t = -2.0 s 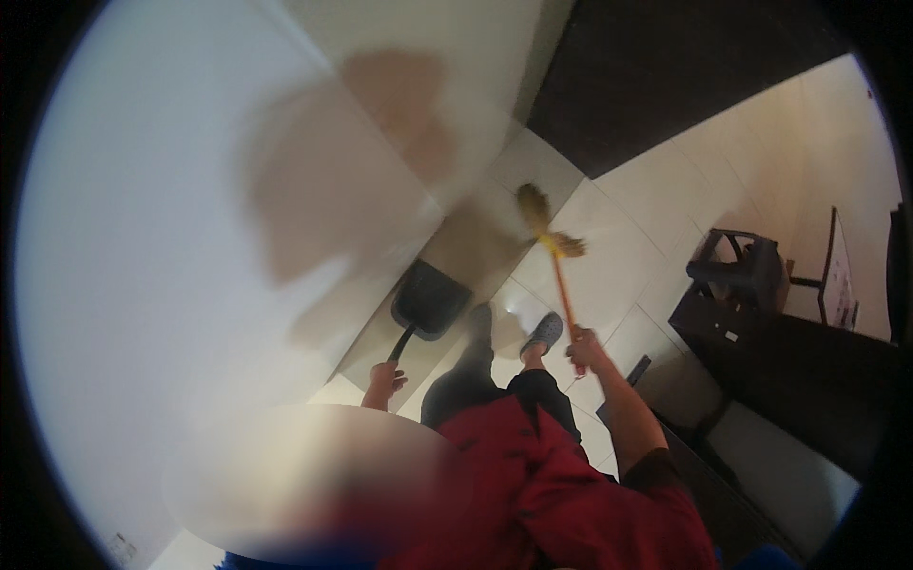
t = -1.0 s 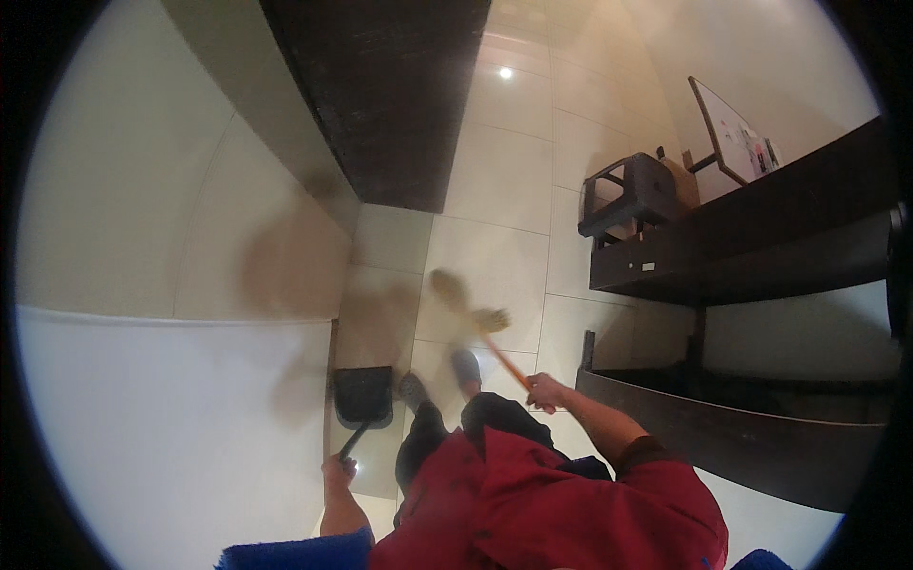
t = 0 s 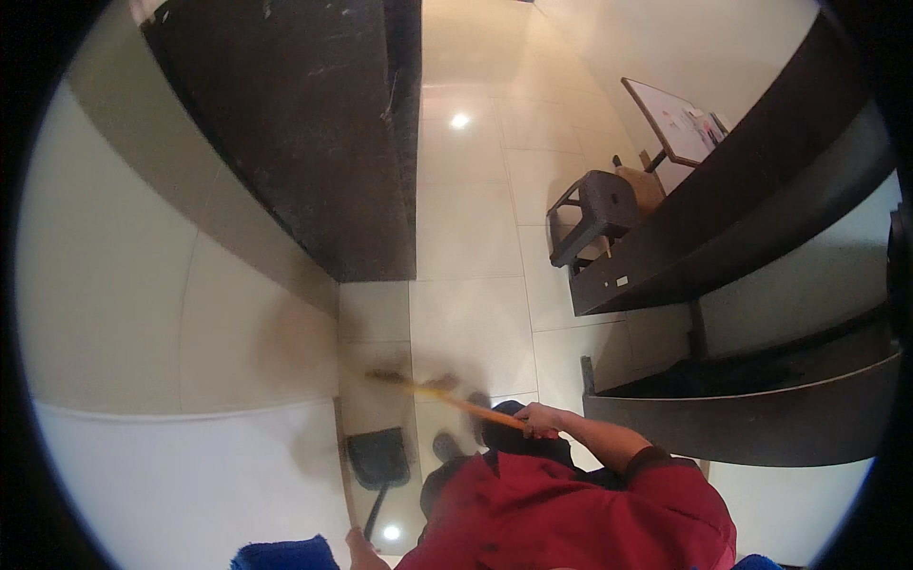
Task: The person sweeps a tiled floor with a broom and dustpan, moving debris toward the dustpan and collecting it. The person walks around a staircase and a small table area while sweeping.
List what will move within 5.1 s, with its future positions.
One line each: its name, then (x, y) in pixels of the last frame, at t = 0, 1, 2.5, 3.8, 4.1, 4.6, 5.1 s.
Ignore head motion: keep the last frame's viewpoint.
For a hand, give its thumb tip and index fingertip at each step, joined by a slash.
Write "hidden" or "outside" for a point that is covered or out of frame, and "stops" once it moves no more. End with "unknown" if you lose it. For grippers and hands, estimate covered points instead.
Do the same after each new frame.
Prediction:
straw broom with orange handle: (448, 398) (603, 308) hidden (549, 83) (565, 124) (540, 136) (567, 145)
dark plastic stool: (592, 217) (592, 217) (572, 188) (449, 54) (469, 51) (512, 51) (554, 67)
left hand: (353, 522)/(357, 526) (501, 227)/(494, 234) (542, 151)/(549, 166) (425, 38)/(430, 47) (442, 36)/(447, 46) (492, 32)/(499, 40) (543, 46)/(547, 54)
right hand: (526, 436)/(512, 426) (637, 379)/(635, 369) (614, 239)/(614, 257) (562, 100)/(562, 105) (565, 139)/(564, 143) (516, 122)/(511, 127) (527, 139)/(521, 144)

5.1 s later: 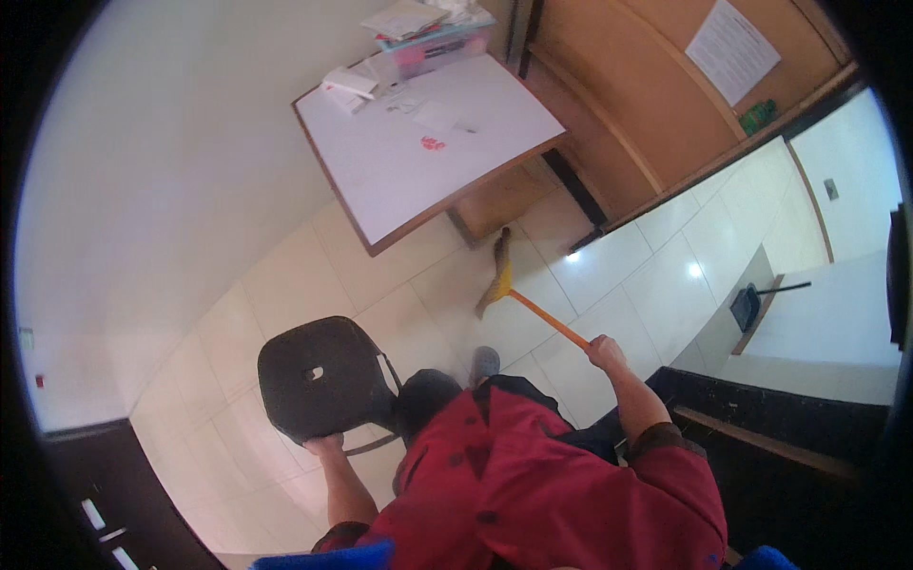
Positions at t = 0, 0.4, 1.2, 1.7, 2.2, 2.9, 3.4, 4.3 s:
straw broom with orange handle: (516, 296) (576, 316) (543, 252) (565, 245) (594, 166) (561, 133) (584, 215) (643, 311)
dark plastic stool: (325, 380) (331, 303) hidden hidden hidden hidden (453, 219) (453, 219)
left hand: (300, 424)/(306, 407) (299, 340)/(306, 328) (340, 281)/(349, 279) (344, 271)/(353, 276) (347, 362)/(353, 371) (397, 388)/(395, 394) (394, 322)/(391, 320) (411, 274)/(412, 275)
right hand: (592, 348)/(597, 351) (630, 392)/(635, 396) (580, 312)/(580, 321) (623, 338)/(625, 343) (661, 224)/(661, 227) (594, 156)/(593, 161) (606, 274)/(609, 286) (659, 368)/(657, 371)

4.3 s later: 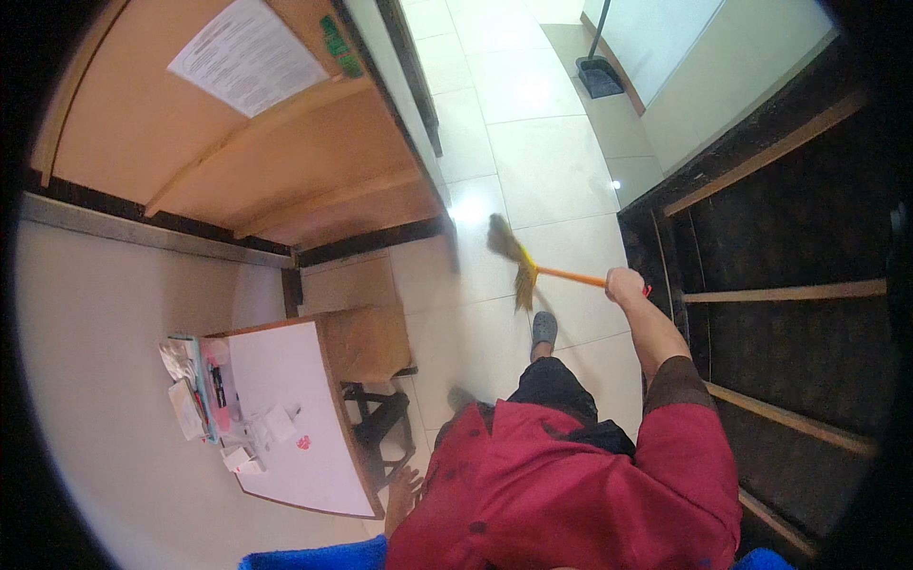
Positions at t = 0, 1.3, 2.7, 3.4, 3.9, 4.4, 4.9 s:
straw broom with orange handle: (545, 271) (514, 145) (565, 71) (563, 51) outside outside outside
left hand: (413, 476)/(415, 468) (396, 304)/(401, 311) (439, 130)/(441, 137) (458, 71)/(456, 80) (501, 7)/(499, 21) outside outside
right hand: (613, 285)/(615, 285) (607, 182)/(607, 186) (617, 89)/(619, 92) (615, 63)/(617, 67) (625, 33)/(627, 30) (604, 47)/(609, 53) (584, 11)/(584, 14)

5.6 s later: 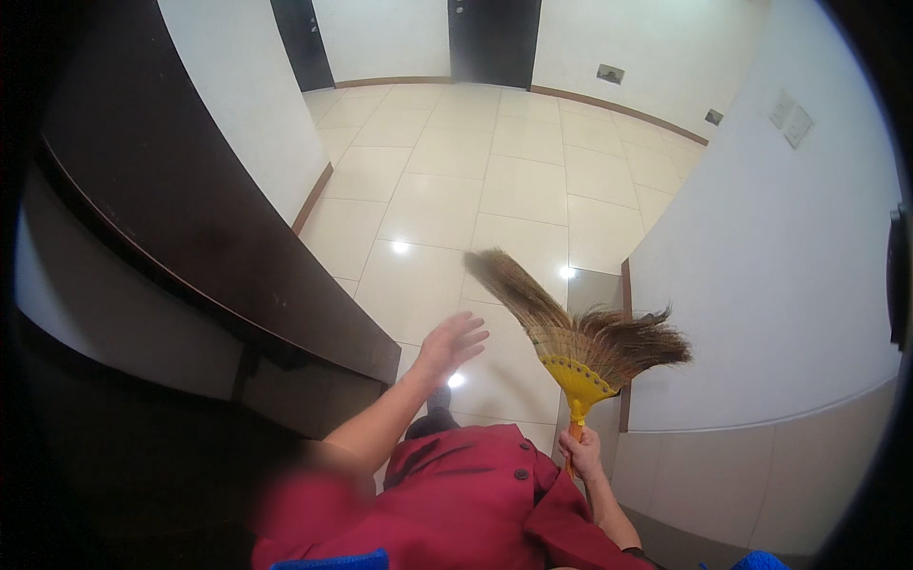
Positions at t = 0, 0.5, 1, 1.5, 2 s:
straw broom with orange handle: (579, 408) (577, 412) (574, 416) (573, 417) (569, 425)
left hand: (459, 319)/(472, 315) (454, 262)/(450, 240) (449, 239)/(451, 243) (591, 244)/(593, 248) (617, 270)/(613, 270)
right hand: (562, 434)/(566, 436) (563, 438)/(567, 443) (564, 442)/(569, 448) (564, 443)/(569, 449) (564, 450)/(569, 456)

